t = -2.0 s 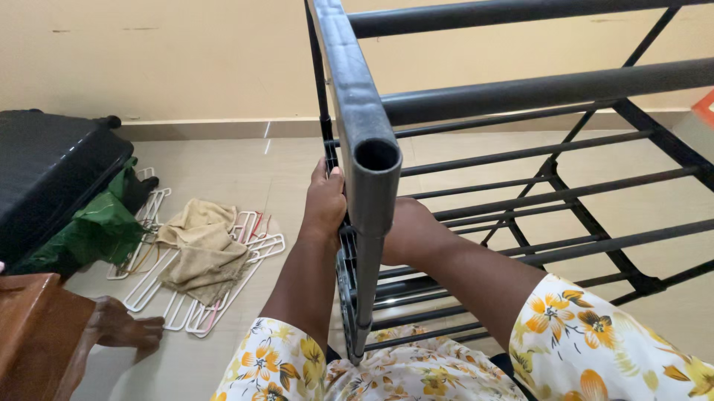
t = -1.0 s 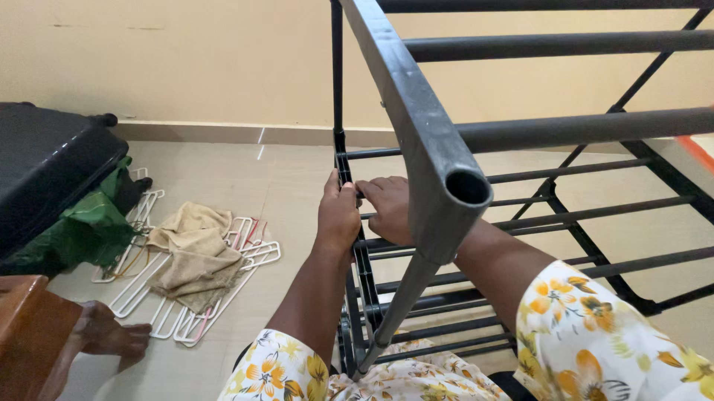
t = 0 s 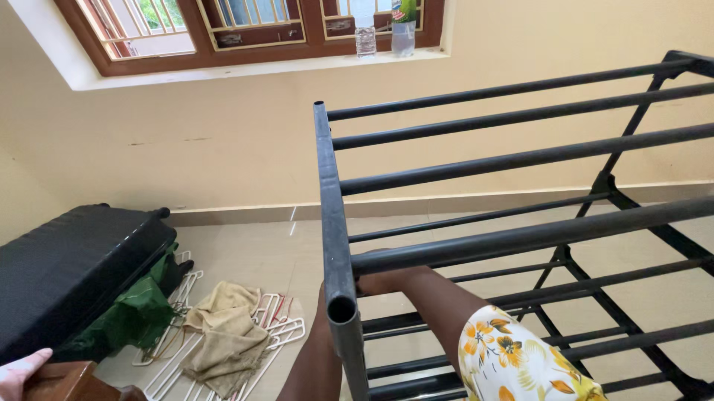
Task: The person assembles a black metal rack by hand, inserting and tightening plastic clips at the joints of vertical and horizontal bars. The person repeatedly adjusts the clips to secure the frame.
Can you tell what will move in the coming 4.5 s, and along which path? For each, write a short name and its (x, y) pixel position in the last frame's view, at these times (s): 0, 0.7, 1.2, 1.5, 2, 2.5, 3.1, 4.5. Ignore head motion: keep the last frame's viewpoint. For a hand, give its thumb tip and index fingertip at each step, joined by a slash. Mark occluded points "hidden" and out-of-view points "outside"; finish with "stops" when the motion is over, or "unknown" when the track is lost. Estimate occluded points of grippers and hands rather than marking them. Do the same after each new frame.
black metal rack: (502, 234) (491, 230) (498, 244) (502, 235) (496, 234) (496, 245) (492, 252) (489, 255)
left hand: (339, 260)/(350, 262) (344, 256)/(340, 245) (348, 256)/(344, 243) (350, 249)/(339, 236) (339, 231)/(342, 223) (351, 229)/(358, 224) (389, 240)/(388, 240) (349, 237)/(346, 228)
right hand: (347, 283)/(349, 278) (353, 289)/(357, 281) (345, 267)/(347, 277) (352, 281)/(358, 279) (351, 264)/(349, 250) (350, 263)/(349, 242) (352, 257)/(359, 250) (383, 327)/(373, 286)

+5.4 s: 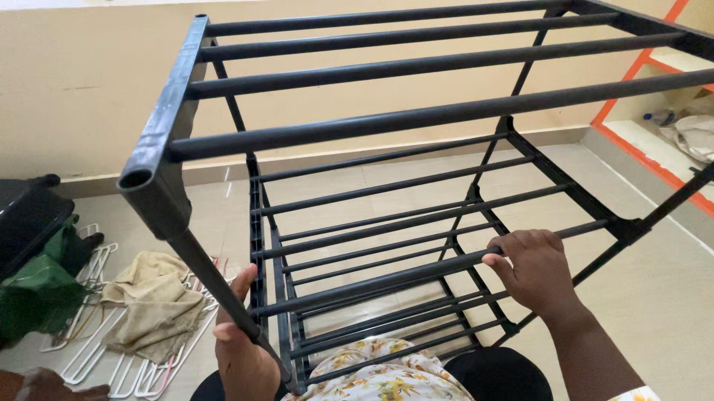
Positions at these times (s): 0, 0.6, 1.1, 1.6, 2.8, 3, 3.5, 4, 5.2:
black metal rack: (402, 200) (361, 209) (367, 218) (365, 221) (378, 220) (377, 216) (384, 217) (375, 218) (364, 213)
left hand: (220, 322)/(247, 277) (184, 270)/(113, 263) (332, 283)/(318, 256) (428, 279)/(417, 260) (433, 263)/(410, 268) (504, 285)/(485, 275) (534, 290)/(510, 282) (529, 293)/(510, 279) (525, 256)/(515, 234)
right hand: (484, 258)/(495, 247) (410, 269)/(428, 263) (412, 269)/(418, 258) (462, 273)/(461, 259) (548, 296)/(556, 279) (547, 296)/(554, 282) (577, 266)/(553, 251) (547, 234)/(530, 224) (553, 221)/(516, 227)

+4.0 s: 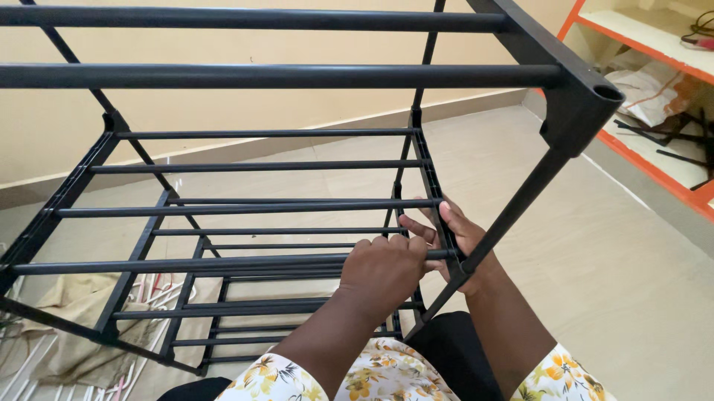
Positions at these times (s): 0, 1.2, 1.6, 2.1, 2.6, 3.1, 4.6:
left hand: (427, 265)/(410, 252) (426, 227)/(419, 205) (422, 219)/(422, 215) (426, 223)/(419, 216) (422, 197)/(414, 162) (409, 186)/(413, 172) (451, 263)/(433, 223)
right hand: (445, 203)/(432, 194) (450, 189)/(420, 198) (438, 181)/(414, 191) (435, 185)/(431, 169) (434, 187)/(435, 172) (416, 181)/(421, 160) (414, 177)/(425, 155)

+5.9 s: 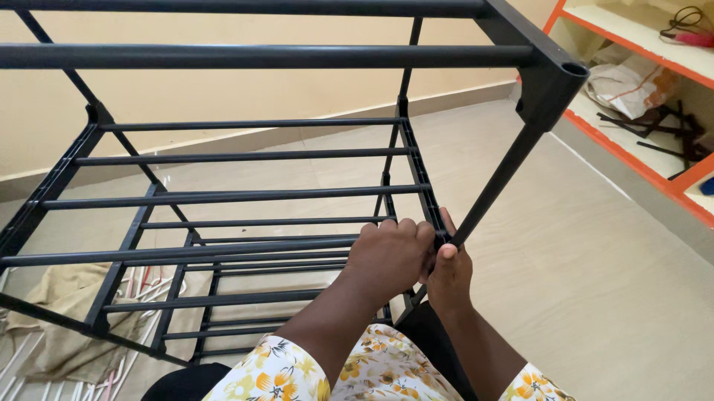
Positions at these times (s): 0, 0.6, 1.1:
left hand: (424, 257)/(418, 241) (422, 255)/(416, 246) (415, 255)/(424, 225)

